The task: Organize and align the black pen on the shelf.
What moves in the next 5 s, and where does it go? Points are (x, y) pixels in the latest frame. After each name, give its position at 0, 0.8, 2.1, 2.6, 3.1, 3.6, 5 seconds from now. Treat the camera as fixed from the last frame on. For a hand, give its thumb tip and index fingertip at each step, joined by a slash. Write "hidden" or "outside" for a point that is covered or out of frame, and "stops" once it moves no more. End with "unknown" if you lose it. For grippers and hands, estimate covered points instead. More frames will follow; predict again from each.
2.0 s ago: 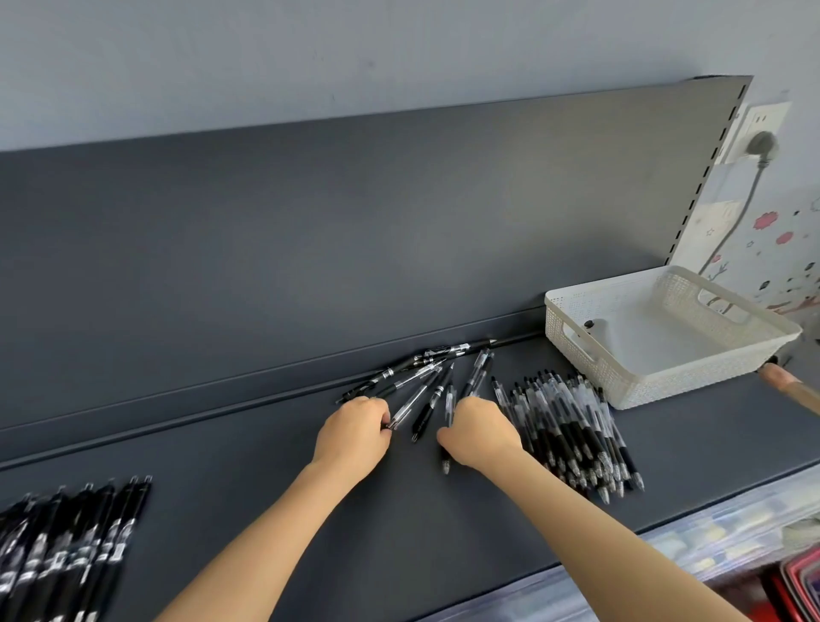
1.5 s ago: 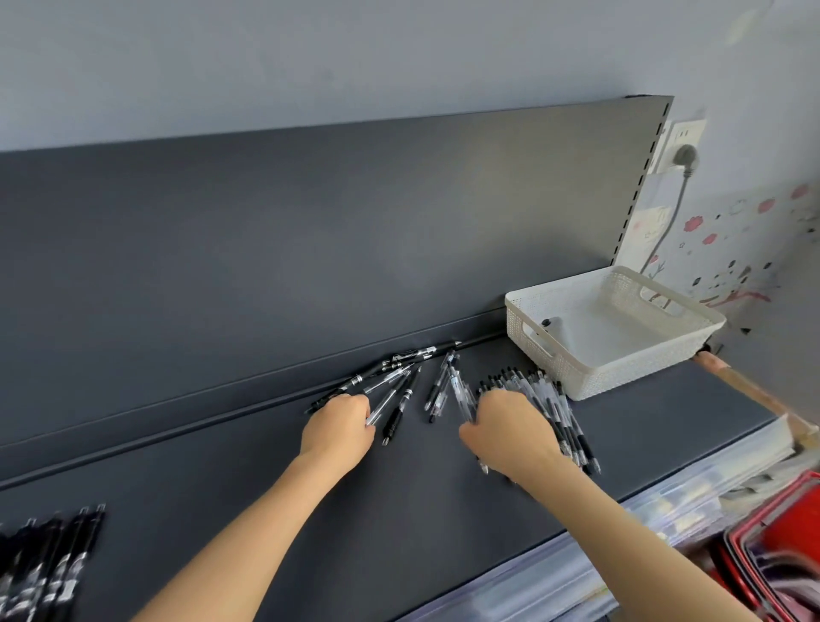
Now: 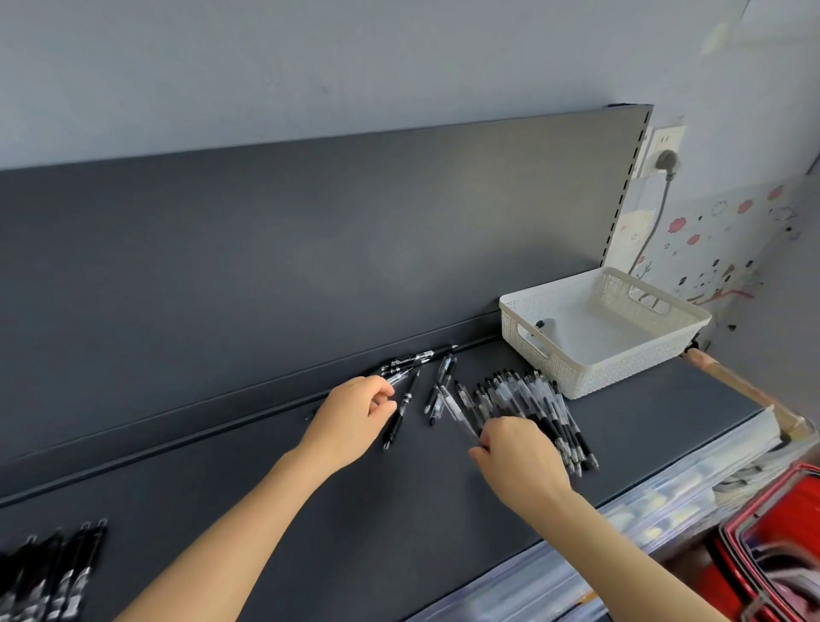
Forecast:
clear pen with black grip: (464, 426) (472, 422) (475, 469) (475, 469) (475, 469) (475, 469) hidden
black pen with silver bands: (401, 409) (404, 440) (308, 466) (116, 569) (80, 598) (80, 587) (80, 587)
clear pen with black grip: (391, 383) (389, 382) (362, 395) (241, 507) (215, 537) (367, 481) (493, 468)
clear pen with black grip: (438, 385) (438, 385) (438, 385) (438, 385) (438, 385) (438, 385) (423, 396)
left hand: (390, 397)/(394, 391) (395, 426)/(407, 423) (316, 449)/(313, 442) (115, 545)/(112, 546) (52, 572)/(36, 569) (238, 486)/(222, 462) (343, 400)/(341, 394)
right hand: (476, 440)/(495, 456) (470, 421)/(476, 434) (374, 398)/(377, 389) (221, 474)/(232, 483) (196, 504)/(208, 515) (355, 452)/(364, 457) (416, 381)/(428, 389)

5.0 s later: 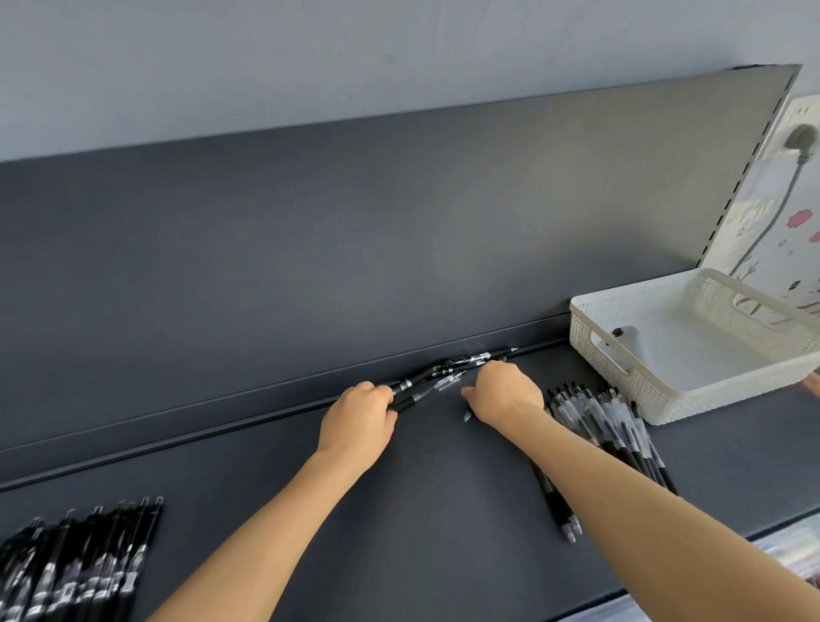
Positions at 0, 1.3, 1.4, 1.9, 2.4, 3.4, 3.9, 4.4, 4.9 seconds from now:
clear pen with black grip: (425, 392) (503, 476) stops
clear pen with black grip: (477, 403) (523, 465) (522, 463) (526, 478) stops
black pen with silver bands: (402, 385) (402, 385) (402, 385) (397, 382) (404, 405) (194, 526) (140, 575) hidden hidden
black pen with silver bands: hidden (492, 384) (492, 384) (482, 382) (473, 365) (237, 533) (165, 580) (164, 571) (164, 571)
left hand: (392, 402)/(389, 394) (496, 504)/(496, 504) (483, 481)/(482, 485) (409, 386)/(406, 385) (386, 398)/(389, 400) (109, 590)/(148, 577) outside/(106, 612) (201, 517)/(222, 497) (314, 474)/(319, 451)
right hand: (470, 386)/(483, 397) (536, 486)/(546, 487) (527, 472)/(552, 489) (510, 387)/(491, 378) (506, 367)/(484, 360) (254, 512)/(262, 522) (181, 554)/(193, 555) (277, 481)/(280, 491) (460, 389)/(442, 381)

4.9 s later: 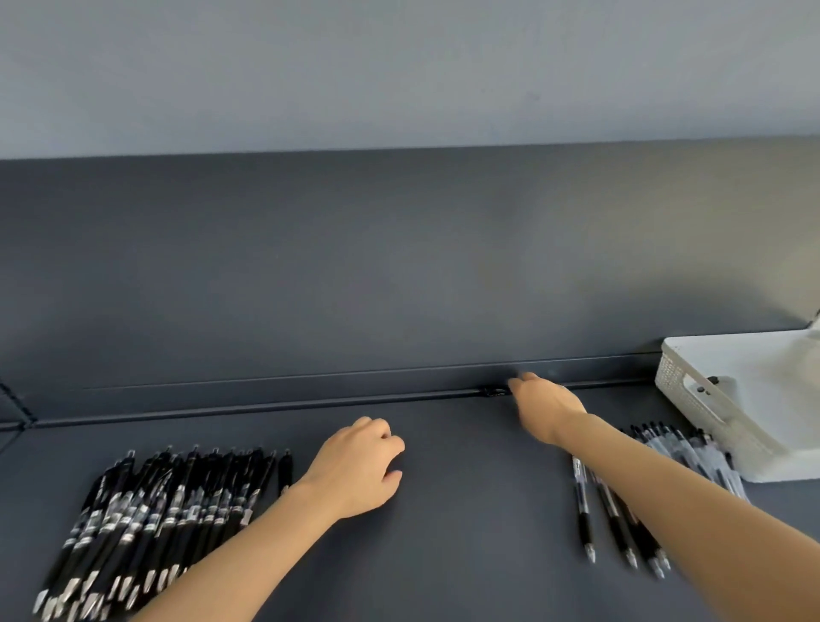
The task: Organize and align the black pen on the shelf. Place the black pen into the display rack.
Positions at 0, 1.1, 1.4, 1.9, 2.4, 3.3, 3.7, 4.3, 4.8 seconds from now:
black pen with silver bands: (284, 481) (284, 481) (274, 525) (299, 515) (234, 501) outside outside outside outside
black pen with silver bands: (515, 390) (319, 508) (306, 506) (324, 505) (266, 486) outside outside outside outside
black pen with silver bands: hidden (253, 497) (256, 502) (264, 495) (186, 499) outside outside outside outside
black pen with silver bands: hidden hidden (241, 499) (249, 491) (173, 502) outside outside outside outside
left hand: (404, 458)/(405, 439) (251, 504)/(228, 505) (249, 515)/(225, 526) (254, 502)/(230, 512) (195, 518)/(164, 554) outside outside outside outside
right hand: (541, 408)/(521, 397) (312, 508)/(333, 501) (297, 505)/(310, 501) (307, 498)/(317, 494) (248, 494)/(266, 481) outside outside outside outside

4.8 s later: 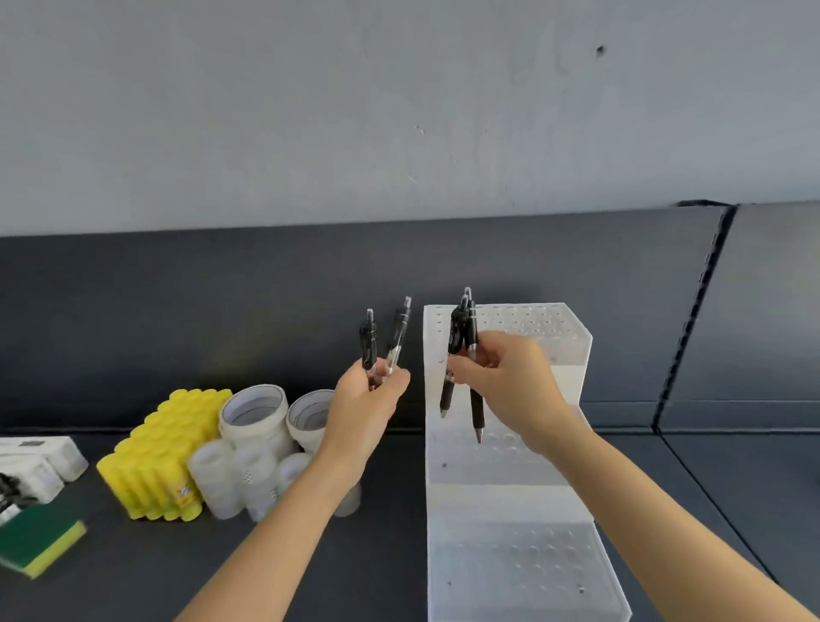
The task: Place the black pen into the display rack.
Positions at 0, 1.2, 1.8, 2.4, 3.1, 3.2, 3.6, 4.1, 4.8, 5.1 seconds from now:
black pen with silver bands: (454, 359) (437, 372) (442, 381) (437, 385) stops
black pen with silver bands: (473, 365) (490, 358) (479, 359) (473, 361) (458, 383) stops
black pen with silver bands: (393, 353) (419, 367) (421, 372) (411, 385) (396, 379) (397, 379) (396, 377) (430, 347) (474, 378) (470, 386)
black pen with silver bands: (370, 359) (402, 376) (405, 385) (391, 401) (373, 397) (372, 397) (370, 395) (395, 368) (380, 345) (414, 350)
left hand: (404, 375)/(396, 386) (440, 387)/(431, 388) (440, 395)/(434, 402) (428, 403)/(421, 399) (390, 385)/(408, 395) (390, 383)/(408, 394) (389, 382)/(407, 390) (420, 357)/(439, 374) (389, 347)/(394, 361) (423, 354)/(436, 357)
right hand: (453, 358)/(478, 377) (476, 347)/(486, 368) (460, 357)/(476, 363) (456, 352)/(469, 361) (443, 384)/(469, 385) (441, 383)/(470, 385) (438, 386)/(473, 399) (422, 335)/(430, 353) (473, 349)/(488, 365) (463, 362)/(483, 365)

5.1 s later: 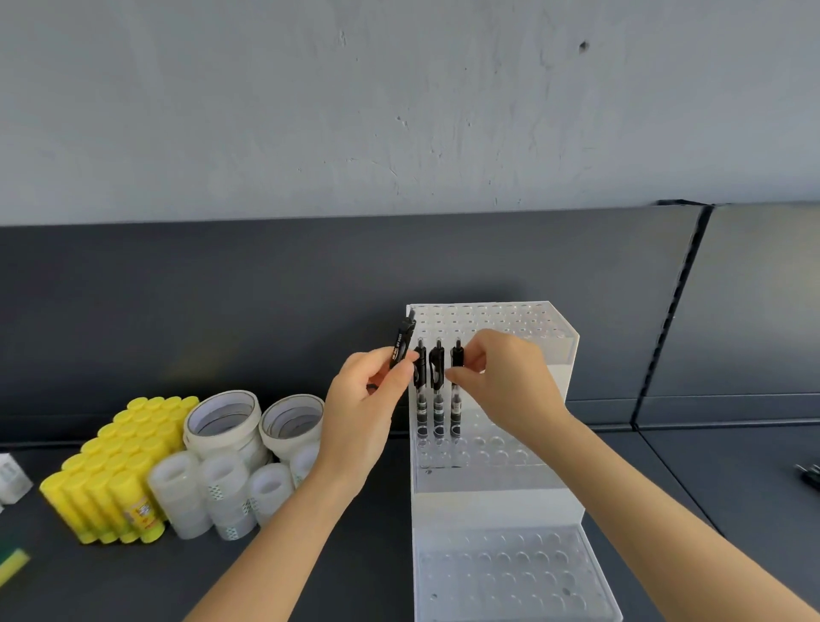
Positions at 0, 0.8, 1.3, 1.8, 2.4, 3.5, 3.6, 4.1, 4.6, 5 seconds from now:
black pen with silver bands: (398, 351) (497, 356) (474, 387) stops
left hand: (408, 355)/(422, 359) (462, 387)/(460, 360) (455, 403)/(451, 381) (525, 424)/(513, 394) outside outside outside outside outside outside
right hand: (449, 363)/(469, 366) (492, 308)/(504, 313) (467, 353)/(476, 354) (556, 379)/(559, 368) outside outside outside outside outside outside

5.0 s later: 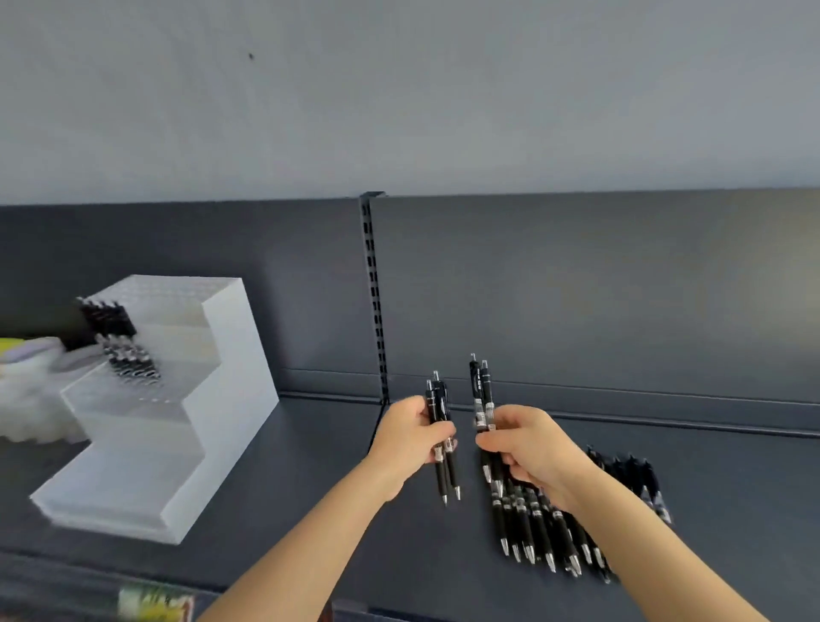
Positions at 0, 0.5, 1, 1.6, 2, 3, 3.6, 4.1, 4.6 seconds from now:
bunch of black pens: (442, 436) (235, 388) (80, 333) (125, 324) (100, 314) (78, 310) (68, 320) (76, 321) (83, 320)
black pen with silver bands: (479, 417) (275, 367) (164, 323) (173, 300) (141, 305) (94, 301) (84, 312) (92, 313) (94, 308)
black pen with silver bands: (491, 421) (280, 378) (161, 342) (171, 323) (143, 326) (147, 304) (152, 332) (162, 341) (93, 348)
left hand: (450, 429)/(444, 425) (247, 382)/(244, 381) (88, 328)/(92, 321) (132, 316)/(120, 323) (107, 311)/(98, 316) (93, 310)/(89, 305) (85, 321)/(77, 313) (89, 322)/(87, 314) (98, 319)/(94, 308)
right hand: (479, 442)/(482, 440) (273, 380)/(285, 395) (152, 340)/(173, 360) (171, 319)/(175, 334) (133, 322)/(149, 335) (145, 308)/(153, 318) (148, 337)/(164, 344) (158, 348)/(170, 361) (85, 297)/(87, 298)

